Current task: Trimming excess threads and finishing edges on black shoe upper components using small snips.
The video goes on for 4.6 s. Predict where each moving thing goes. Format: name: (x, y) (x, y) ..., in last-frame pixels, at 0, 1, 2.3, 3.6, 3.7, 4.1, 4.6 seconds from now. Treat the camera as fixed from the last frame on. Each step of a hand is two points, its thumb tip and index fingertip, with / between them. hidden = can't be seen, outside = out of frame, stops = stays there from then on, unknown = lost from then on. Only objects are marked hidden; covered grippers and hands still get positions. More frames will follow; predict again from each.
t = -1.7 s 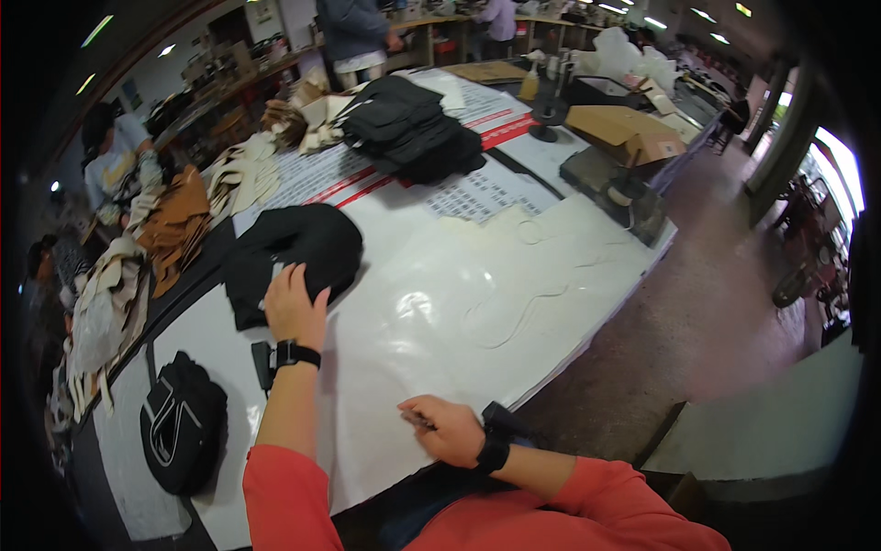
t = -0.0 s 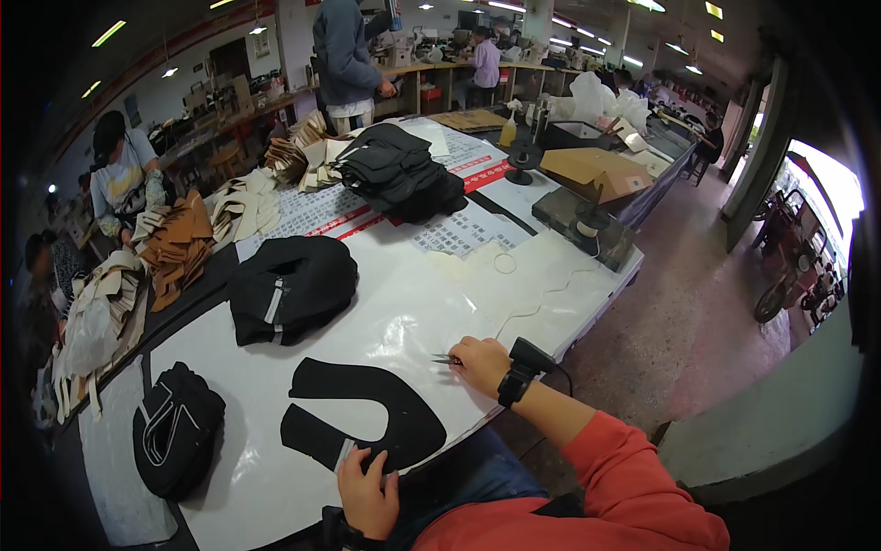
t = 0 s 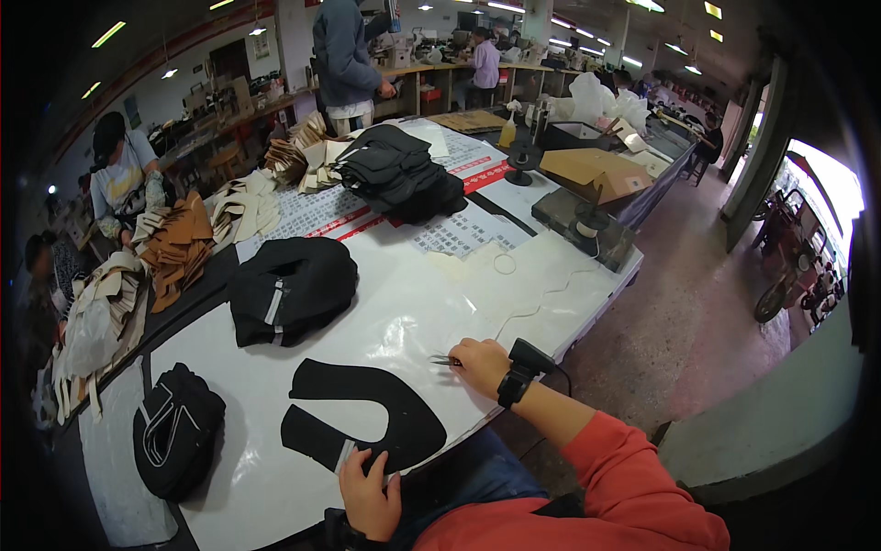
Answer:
black U-shaped shoe upper: (410, 417) (362, 378) stops
small metal thread snips: (447, 360) (457, 361) (373, 470) (369, 481) (374, 480) (384, 450) (489, 251)
thin white tape strip: (530, 310) (514, 315) (484, 388) (515, 356) (516, 355) (483, 333) (415, 306)
left hand: (397, 479)/(383, 455) (405, 485)/(385, 456) (382, 486)/(380, 476) (303, 503)/(302, 501) (262, 518)/(259, 515) outside (244, 496)/(237, 492)
right hand: (451, 369)/(452, 357) (461, 369)/(465, 358) (379, 478)/(371, 462) (378, 483)/(374, 477) (384, 482)/(379, 477) (393, 443)/(390, 437) (464, 258)/(470, 247)

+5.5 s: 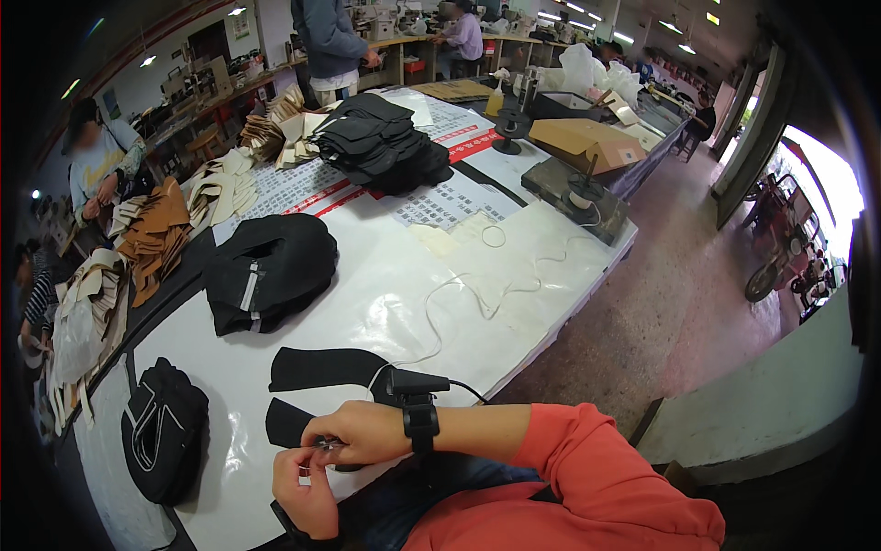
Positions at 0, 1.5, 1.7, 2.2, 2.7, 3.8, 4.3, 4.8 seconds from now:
black U-shaped shoe upper: (361, 366) (361, 366) (361, 366) (361, 366) (361, 366) (406, 420) (417, 445) (417, 445)
small metal thread snips: (328, 445) (273, 425) (274, 437) (292, 406) (296, 401) (335, 341) (324, 414) (326, 426)
thin white tape strip: (432, 324) (426, 333) (425, 336) (259, 437) (270, 429) (330, 374) (334, 453) (342, 460)
left hand: (316, 452)/(313, 454) (350, 443)/(369, 407) (355, 444)/(373, 407) (373, 439)/(389, 408) (367, 436)/(388, 412) (362, 465)/(326, 441) (373, 500)/(336, 479) (367, 499)/(332, 481)
right hand: (321, 463)/(314, 446) (288, 417)/(282, 413) (287, 429)/(281, 425) (270, 433)/(278, 431) (279, 421)/(290, 414) (333, 357)/(337, 349) (335, 433)/(336, 426) (340, 445)/(343, 437)

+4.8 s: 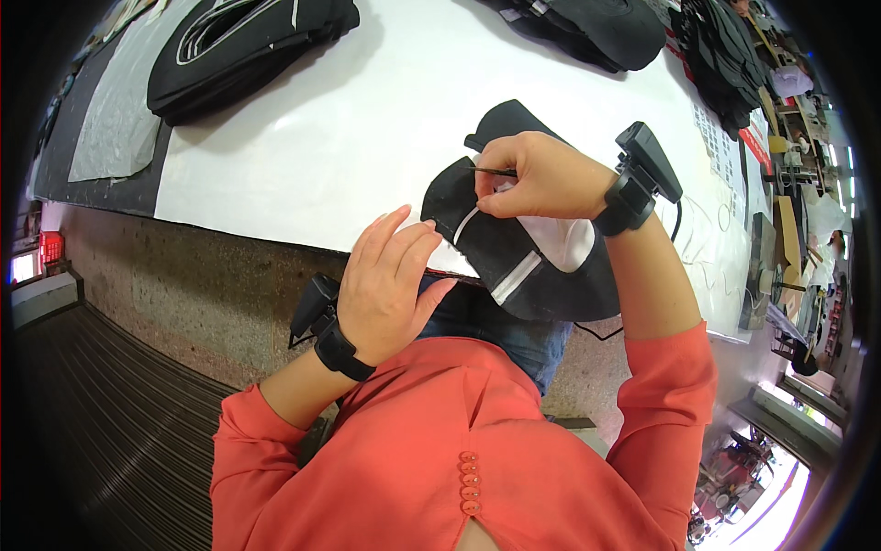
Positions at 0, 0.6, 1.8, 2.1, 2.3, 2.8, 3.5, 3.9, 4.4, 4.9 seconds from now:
black U-shaped shoe upper: (567, 292) (570, 292) (553, 296) (546, 302) (619, 241) (622, 242) (619, 257) (615, 221) (611, 214) (612, 214)
small metal thread snips: (496, 171) (494, 169) (515, 199) (548, 277) (532, 290) (514, 286) (513, 278) (564, 247) (557, 237) (570, 227)
thin white tape strip: (467, 219) (465, 217) (480, 185) (506, 210) (500, 212) (501, 211) (495, 213) (503, 236) (518, 243) (524, 243)
left hand: (437, 279)/(438, 233) (438, 276)/(442, 229) (453, 233)/(470, 217) (454, 228)/(470, 213) (453, 227)/(470, 213) (453, 228)/(476, 206) (453, 249)/(474, 205) (463, 283)/(476, 237) (494, 291)/(515, 255) unknown
right hand: (491, 205)/(494, 198) (488, 204)/(495, 197) (523, 199)/(513, 172) (552, 265)/(537, 224) (542, 279)/(527, 241) (541, 280)/(523, 239) (517, 287)/(522, 237) (549, 244)/(555, 273) (543, 255)/(547, 268) (556, 247)/(554, 249)

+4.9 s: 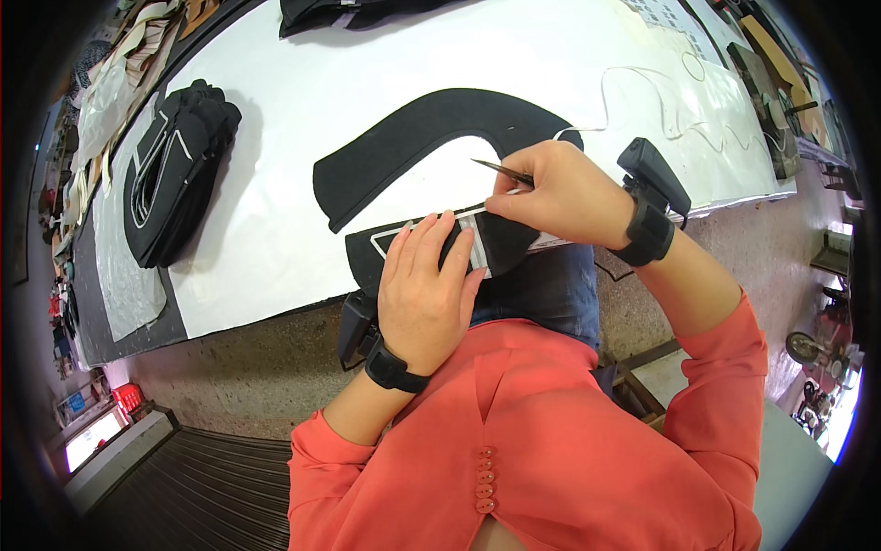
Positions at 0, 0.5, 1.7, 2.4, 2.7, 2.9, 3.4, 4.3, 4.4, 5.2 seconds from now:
black U-shaped shoe upper: (529, 135) (528, 135) (524, 127) (542, 214) (543, 223) (535, 243) (531, 249) (540, 260) (525, 263) (535, 256)
small metal thread snips: (507, 172) (505, 183) (524, 158) (507, 151) (511, 159) (507, 177) (510, 177) (523, 166) (514, 173) (516, 156)
thin white tape strip: (468, 214) (486, 210) (507, 197) (508, 198) (509, 202) (501, 215) (500, 217) (514, 214) (505, 216) (512, 203)
right hand: (498, 201)/(505, 201) (509, 204)/(520, 204) (528, 186)/(535, 184) (519, 181)/(527, 177) (524, 191)/(531, 189) (522, 205)/(526, 201) (517, 208)/(527, 200) (523, 198)/(533, 189) (518, 204)/(530, 194) (524, 191)/(530, 182)

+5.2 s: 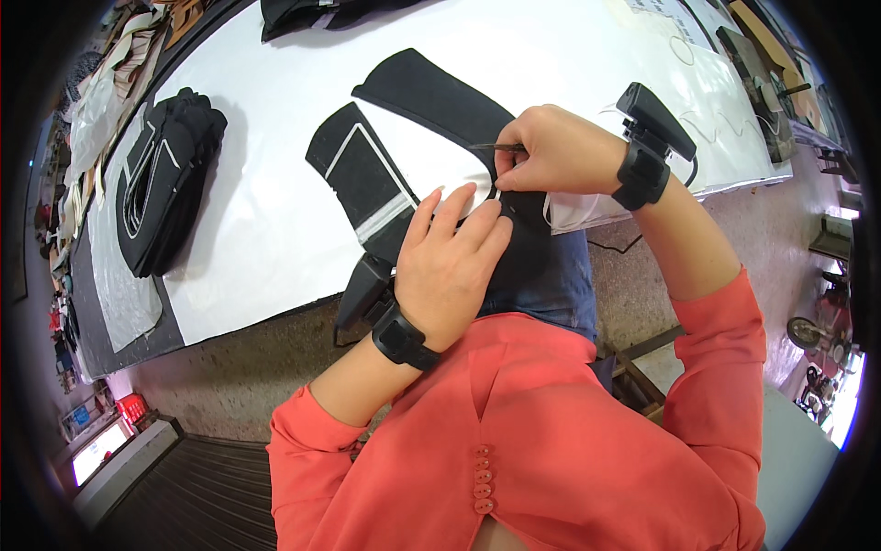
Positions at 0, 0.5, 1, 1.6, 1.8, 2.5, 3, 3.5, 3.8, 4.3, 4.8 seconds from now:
black U-shaped shoe upper: (523, 248) (516, 246) (502, 246) (504, 237) (504, 235) (372, 226) (369, 232) (372, 243) (369, 241) (369, 235) (362, 239)
small metal thread snips: (500, 147) (498, 153) (498, 156) (491, 158) (505, 158) (490, 167) (487, 169) (488, 156) (491, 155) (511, 130) (511, 146)
thin white tape strip: (497, 196) (495, 197) (492, 201) (490, 201) (492, 199) (484, 207) (483, 209) (482, 205) (488, 202) (493, 185) (493, 194)
left hand: (483, 243)/(499, 224) (477, 245)/(497, 228) (463, 246)/(476, 238) (466, 250)/(484, 234) (466, 252)/(482, 237) (463, 257)/(479, 239) (466, 257)/(482, 240) (465, 264)/(479, 244) (468, 257)/(486, 235) (471, 249)/(490, 232) (464, 255)/(485, 238)
right hand: (509, 182)/(516, 173) (506, 187)/(515, 176) (506, 191)/(515, 182) (501, 187)/(510, 179) (513, 186)/(524, 179) (504, 192)/(510, 187) (496, 195)/(505, 190) (487, 189)/(498, 178) (495, 182)/(505, 173) (506, 164)/(516, 157) (510, 183)/(520, 177)

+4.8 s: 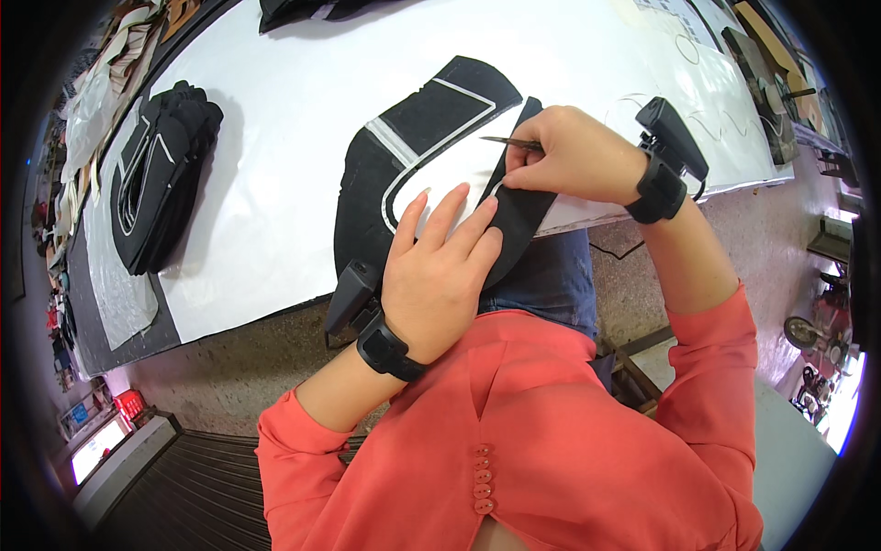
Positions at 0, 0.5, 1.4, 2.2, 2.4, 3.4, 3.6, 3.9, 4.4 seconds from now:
black U-shaped shoe upper: (362, 234) (364, 227) (360, 216) (359, 203) (359, 199) (347, 199) (346, 198) (344, 198) hidden
small metal thread snips: (516, 142) (518, 127) (522, 116) (543, 95) (535, 97) (592, 190) (574, 196) (564, 171) (571, 167)
thin white tape strip: (497, 190) (497, 181) (504, 169) (514, 152) (517, 141) (539, 160) (538, 161) (533, 157) hidden
left hand: (467, 252)/(488, 234) (477, 242)/(497, 223) (486, 225)/(505, 208) (493, 209)/(508, 199) (496, 197)/(517, 181) (498, 178)/(517, 144) stops
right hand: (514, 179)/(524, 173) (511, 159)/(522, 152) (520, 146)/(529, 144) (531, 126)/(539, 122) (529, 125)/(537, 121) (563, 207)/(583, 168) (553, 207)/(589, 194) (548, 179)/(584, 178) (554, 166)/(582, 168)

